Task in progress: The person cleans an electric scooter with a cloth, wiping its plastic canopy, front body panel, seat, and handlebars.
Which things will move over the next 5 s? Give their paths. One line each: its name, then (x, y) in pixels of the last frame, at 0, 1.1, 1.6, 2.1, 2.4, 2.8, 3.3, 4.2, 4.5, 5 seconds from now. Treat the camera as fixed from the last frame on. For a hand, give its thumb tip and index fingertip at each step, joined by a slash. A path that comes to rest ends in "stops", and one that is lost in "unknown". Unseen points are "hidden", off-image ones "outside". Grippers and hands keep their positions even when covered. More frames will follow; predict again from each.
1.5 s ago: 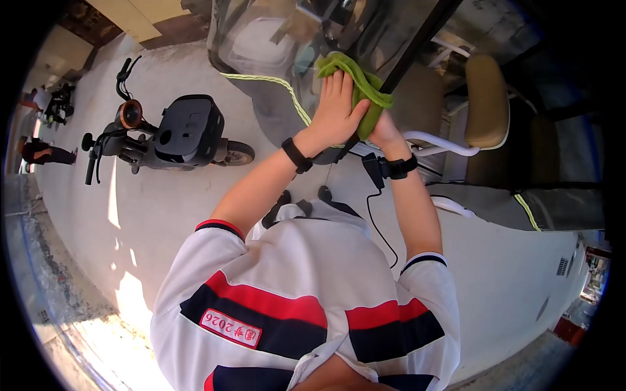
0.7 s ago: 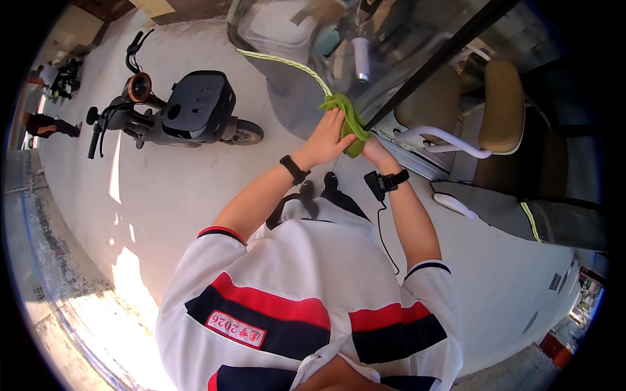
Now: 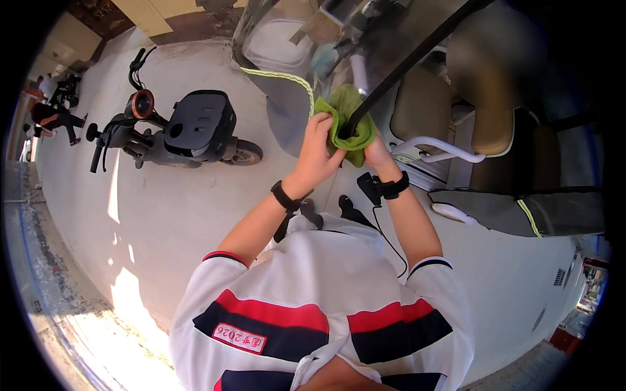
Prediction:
green cleaning cloth: (350, 123) (342, 73) (369, 55) (379, 56) (369, 45) (367, 36) (365, 45) (353, 87) (337, 115) (350, 131)
clear plastic canopy door flap: (333, 68) (340, 19) (344, 17) (351, 25) (347, 21) (345, 13) (337, 10) (325, 58) (318, 75) (329, 86)
left hand: (342, 147)/(335, 117) (334, 102)/(329, 89) (355, 75)/(353, 41) (366, 83)/(366, 65) (365, 96)/(378, 74) (347, 88)/(370, 66) (332, 69)/(343, 20) (337, 105)/(339, 86) (324, 127)/(325, 113) (347, 152)/(343, 144)
right hand: (349, 123)/(341, 107) (331, 49)/(348, 15) (357, 42)/(368, 6) (373, 45)/(366, 35) (357, 26)/(347, 13) (360, 9)/outside (380, 20)/(348, 11) (350, 78)/(347, 75) (338, 100)/(333, 91) (353, 119)/(343, 116)

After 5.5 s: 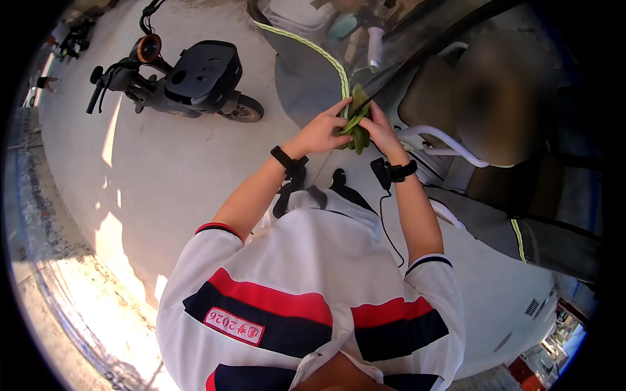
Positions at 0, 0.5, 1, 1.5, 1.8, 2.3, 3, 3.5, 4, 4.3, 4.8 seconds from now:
green cleaning cloth: (356, 119) (364, 117) (332, 96) (368, 54) (366, 45) (353, 28) outside (361, 11) outside outside outside
clear plastic canopy door flap: (352, 59) (358, 64) (324, 48) (308, 22) (325, 10) (328, 2) outside outside outside outside outside
left hand: (349, 139)/(352, 129) (355, 136)/(359, 127) (302, 95)/(303, 90) (276, 58)/(269, 48) (303, 41)/(280, 25) (355, 55)/(344, 6) outside outside outside outside outside
right hand: (356, 116)/(353, 100) (359, 116)/(365, 92) (355, 83)/(355, 73) (373, 41)/(377, 33) (383, 26)/(397, 10) (369, 4)/outside outside (350, 26)/(351, 17) outside outside outside

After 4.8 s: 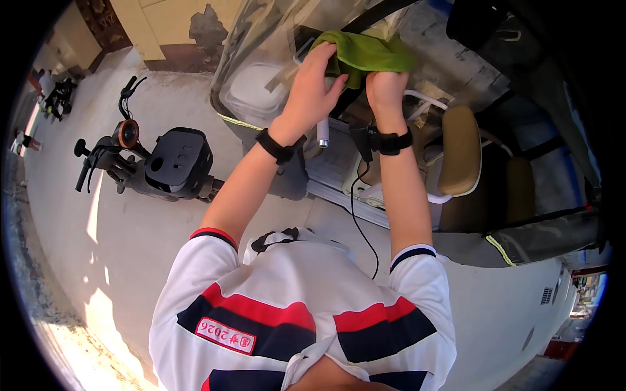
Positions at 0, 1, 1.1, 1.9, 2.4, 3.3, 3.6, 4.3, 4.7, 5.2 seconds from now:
green cleaning cloth: (364, 56) (332, 83) (329, 87) (291, 83) (298, 77) (325, 91) (333, 68) (387, 29) (392, 32) (367, 70)
clear plastic canopy door flap: (303, 68) (309, 60) (309, 60) (281, 68) (278, 66) (294, 81) (293, 75) (305, 57) (299, 53) (294, 66)
left hand: (344, 76)/(333, 45) (316, 123)/(302, 88) (314, 125)/(299, 91) (270, 128)/(263, 93) (280, 133)/(283, 101) (306, 110)/(289, 76) (320, 66)/(297, 26) (396, 42)/outside (400, 33)/outside (354, 62)/(374, 23)
right hand: (380, 46)/(379, 38) (351, 77)/(338, 63) (349, 83)/(332, 70) (319, 70)/(297, 58) (318, 56)/(290, 48) (367, 90)/(340, 75) (384, 71)/(348, 49) (421, 26)/outside (423, 7)/outside (393, 39)/(348, 23)

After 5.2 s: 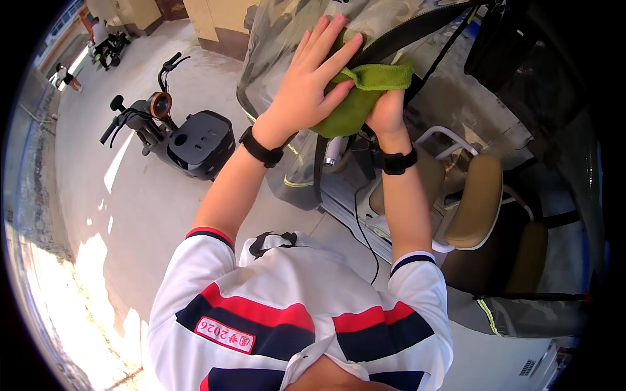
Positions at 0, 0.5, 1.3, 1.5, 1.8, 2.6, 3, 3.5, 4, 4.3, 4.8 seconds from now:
green cleaning cloth: (360, 93) (342, 121) (304, 150) (312, 126) (275, 115) (292, 124) (222, 118) (193, 153) (191, 153) (195, 142) (198, 143)
clear plastic canopy door flap: (313, 78) (326, 101) (309, 135) stops
left hand: (346, 83)/(364, 41) (321, 118)/(330, 93) (276, 152)/(276, 141) (269, 142)/(271, 133) (251, 134)/(252, 130) (251, 138)/(262, 127) (190, 135)/(199, 126) (169, 160)/(172, 156) (169, 152)/(170, 152) (177, 142)/(177, 137) (189, 161)/(188, 147)
right hand: (397, 62)/(353, 41) (358, 114)/(356, 104) (319, 141)/(337, 131) (329, 116)/(344, 104) (281, 104)/(292, 83) (319, 99)/(353, 91) (250, 109)/(255, 106) (212, 143)/(219, 141) (214, 142)/(219, 144) (215, 131)/(222, 128) (212, 141)/(215, 131)

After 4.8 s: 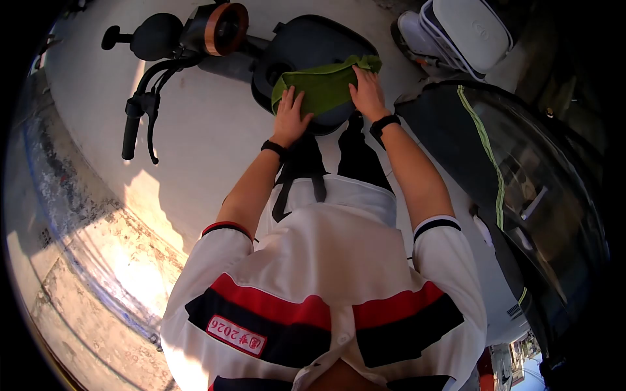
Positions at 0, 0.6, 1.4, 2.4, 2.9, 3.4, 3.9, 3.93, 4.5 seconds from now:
green cleaning cloth: (323, 86) (298, 77) (314, 75) (341, 95) (328, 96) (330, 97) (304, 89) stops
left hand: (309, 115)/(302, 91) (281, 118)/(280, 100) (302, 112)/(302, 108) (328, 123)/(333, 108) (297, 118)/(302, 111) (320, 125)/(330, 113) (283, 111)/(285, 96) (281, 110)/(283, 95) (285, 116)/(291, 101)
right hand: (350, 84)/(354, 66) (301, 85)/(298, 73) (321, 62)/(326, 44) (352, 84)/(367, 64) (320, 111)/(320, 86) (341, 96)/(360, 74) (302, 99)/(310, 73) (300, 99)/(307, 73) (303, 110)/(317, 82)

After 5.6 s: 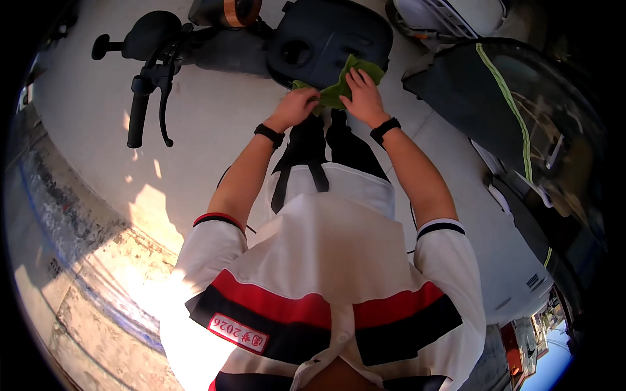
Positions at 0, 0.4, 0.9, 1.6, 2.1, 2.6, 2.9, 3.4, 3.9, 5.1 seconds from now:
green cleaning cloth: (340, 86) (332, 90) (346, 94) (326, 97) (329, 98) (328, 94) (312, 89) (288, 83) (304, 85) (306, 82)
left hand: (316, 103)/(317, 96) (295, 108)/(298, 102) (304, 115)/(308, 105) (294, 113)/(291, 108) (282, 106)/(287, 101) (277, 101)/(280, 96) (262, 95)/(263, 90) (247, 86)/(247, 79) (279, 85)/(281, 67) (286, 74)/(278, 51)
right hand: (343, 96)/(349, 75) (346, 94)/(345, 77) (368, 93)/(368, 82) (329, 97)/(334, 75) (339, 108)/(343, 86) (337, 107)/(344, 81) (316, 100)/(316, 74) (299, 93)/(288, 75) (322, 103)/(331, 82) (338, 109)/(343, 90)

